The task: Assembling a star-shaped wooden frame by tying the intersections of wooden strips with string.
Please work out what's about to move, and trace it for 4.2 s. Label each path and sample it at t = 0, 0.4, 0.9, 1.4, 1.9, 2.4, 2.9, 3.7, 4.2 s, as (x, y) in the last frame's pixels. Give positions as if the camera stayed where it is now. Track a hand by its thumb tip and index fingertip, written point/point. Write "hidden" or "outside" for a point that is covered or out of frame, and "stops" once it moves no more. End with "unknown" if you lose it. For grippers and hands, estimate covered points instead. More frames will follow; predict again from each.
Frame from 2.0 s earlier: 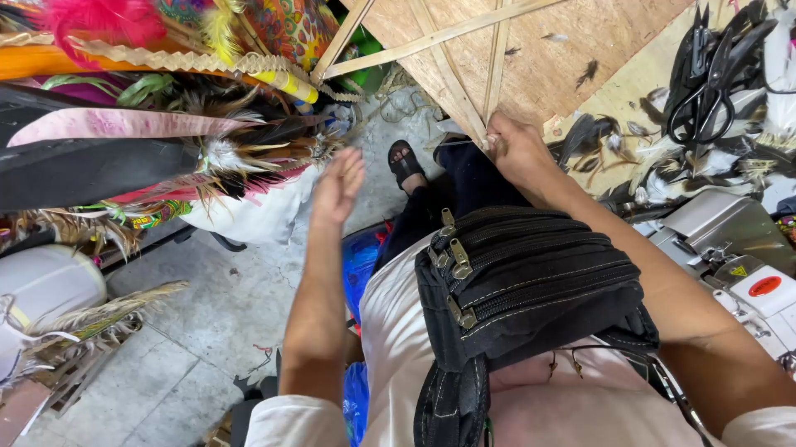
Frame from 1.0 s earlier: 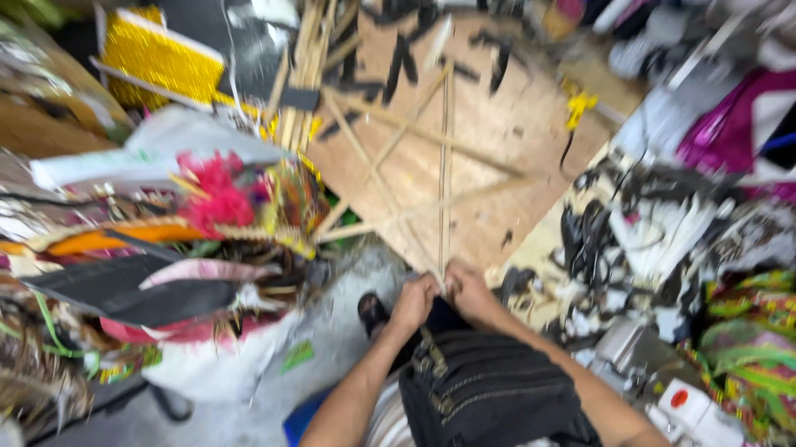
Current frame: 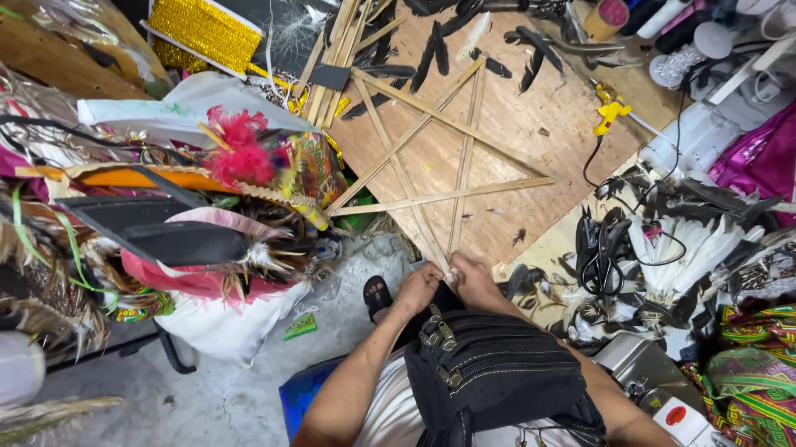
star-shaped wooden strip frame: (429, 158) (428, 159) (435, 154) (435, 157) (438, 154) (435, 154) (434, 180) (428, 191) (427, 197)
left hand: (436, 276)/(441, 277) (446, 271)/(448, 273) (452, 268)/(449, 266) (450, 266)/(447, 262) (456, 270)/(463, 267) stops

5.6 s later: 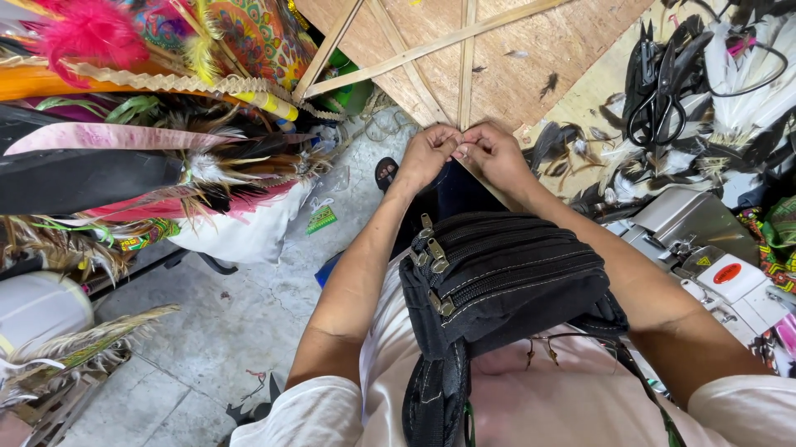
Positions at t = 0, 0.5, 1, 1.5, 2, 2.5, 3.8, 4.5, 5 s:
star-shaped wooden strip frame: (420, 40) (419, 44) (418, 44) (421, 41) (419, 44) (417, 46) (415, 41) outside outside
thin pale string: (459, 140) (462, 139) (464, 140) (465, 141) (462, 149) (462, 152) (458, 160) (609, 81) (628, 85)
left hand: (458, 140)/(464, 138) (453, 142)/(461, 143) (458, 142)/(462, 142) (459, 139)/(465, 140) (448, 156)/(452, 155) (440, 156)/(449, 154) (442, 151)/(454, 123) (590, 91)/(577, 37) (600, 72)/(573, 36)
right hand: (461, 147)/(461, 141) (464, 146)/(460, 148) (469, 135)/(468, 139) (465, 140)/(465, 137) (481, 126)/(481, 128) (468, 131)/(468, 141) (458, 166)/(448, 169) (588, 121)/(571, 118) (635, 132)/(607, 134)

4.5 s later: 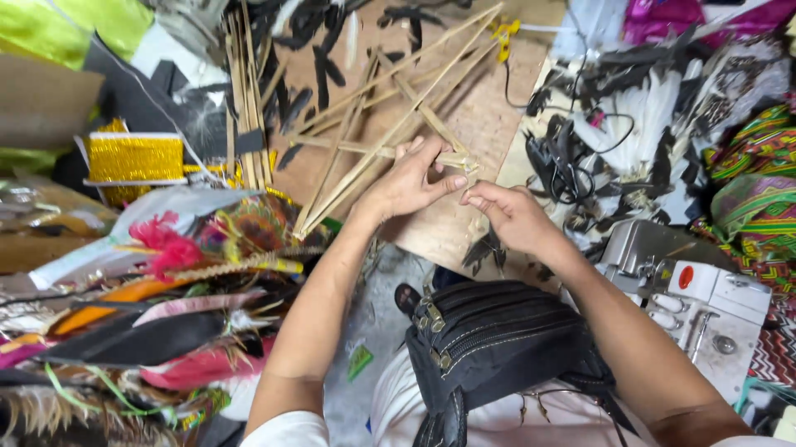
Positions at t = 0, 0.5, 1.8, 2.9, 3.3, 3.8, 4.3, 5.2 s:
star-shaped wooden strip frame: (386, 118) (379, 114) (387, 124) (371, 108) (370, 111) (369, 114) (368, 114) (378, 146)
thin pale string: (470, 178) (471, 178) (478, 180) (475, 167) (448, 177) (464, 175) (463, 176) (453, 215)
left hand: (466, 186)/(449, 161) (461, 175)/(441, 163) (464, 195)/(454, 176) (446, 163)/(429, 156) (441, 159)/(432, 151) (453, 182)/(432, 162) (449, 188)/(428, 166) (455, 256)/(440, 224)
right hand: (472, 203)/(460, 205) (491, 199)/(476, 206) (490, 166)/(481, 176) (520, 180)/(508, 191) (480, 210)/(470, 228) (505, 189)/(496, 208) (506, 180)/(496, 198) (450, 168)/(446, 175)

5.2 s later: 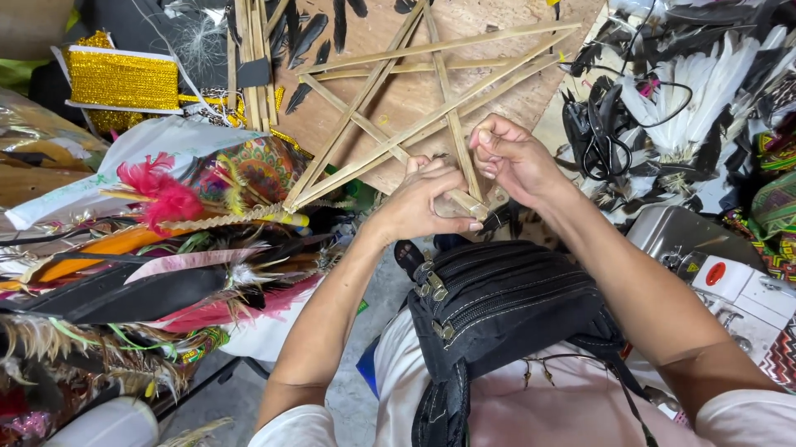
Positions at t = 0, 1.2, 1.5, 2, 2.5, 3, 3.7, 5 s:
star-shaped wooden strip frame: (404, 99) (392, 107) (401, 94) (407, 82) (404, 79) (396, 51) (392, 58) (393, 61)
thin pale string: (478, 186) (465, 225) (449, 130) (461, 160) (466, 168) (474, 127) (473, 123) (494, 128)
left hand: (477, 233)/(464, 196) (438, 176)/(440, 183) (450, 157)/(447, 159) (431, 137)/(431, 144) (445, 131)/(443, 125) (463, 144)/(451, 123) (472, 148)/(451, 125) (482, 141)/(466, 118)

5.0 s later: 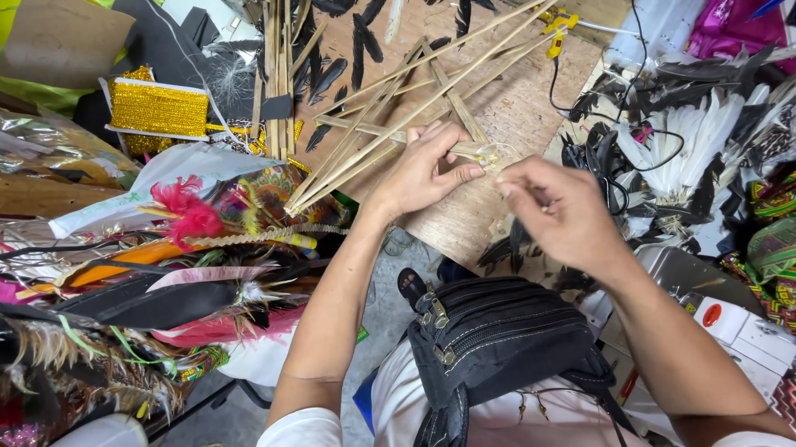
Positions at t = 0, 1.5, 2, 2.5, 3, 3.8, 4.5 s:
star-shaped wooden strip frame: (404, 106) (409, 110) (404, 108) (403, 116) (401, 128) (399, 142) (401, 140)
thin pale string: (493, 168) (500, 167) (485, 175) (486, 182) (454, 205) (444, 194) (467, 251)
left hand: (482, 178)/(468, 158) (481, 182)/(468, 172) (470, 189)/(458, 180) (468, 210)/(455, 193) (451, 204)/(449, 209) (449, 212)/(459, 217) (442, 190)/(438, 204)
right hand: (510, 198)/(491, 192) (517, 159)/(513, 162) (497, 157)/(491, 166) (504, 168)/(494, 174) (466, 177)/(457, 187) (414, 120)/(414, 127) (525, 134)/(518, 140)

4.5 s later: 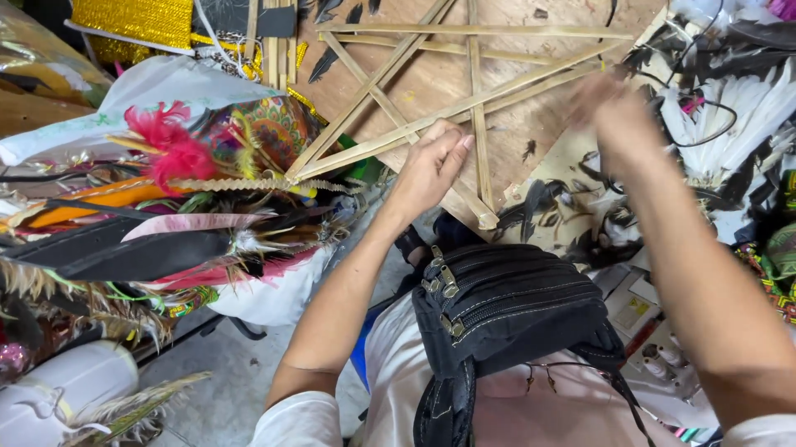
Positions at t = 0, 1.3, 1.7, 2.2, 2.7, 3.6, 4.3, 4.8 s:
star-shaped wooden strip frame: (429, 81) (438, 55) (437, 53) (469, 43) outside (474, 7) (484, 27) (489, 37)
thin pale string: (485, 216) (474, 122) (489, 166) (518, 171) (535, 145) (589, 59) (612, 102) (642, 128)
left hand: (469, 146)/(462, 162) (483, 90)/(462, 89) (479, 168)/(470, 146) (528, 155)/(525, 131) outside (569, 63)/(580, 59) (572, 89)/(560, 88) (581, 118)/(556, 115)
right hand: (575, 89)/(564, 95) (482, 176)/(479, 167) (488, 168)/(484, 177) (502, 219)/(499, 225) (510, 236)/(501, 229) (566, 106)/(588, 47) (611, 171)/(584, 183) (736, 144)/(713, 153)

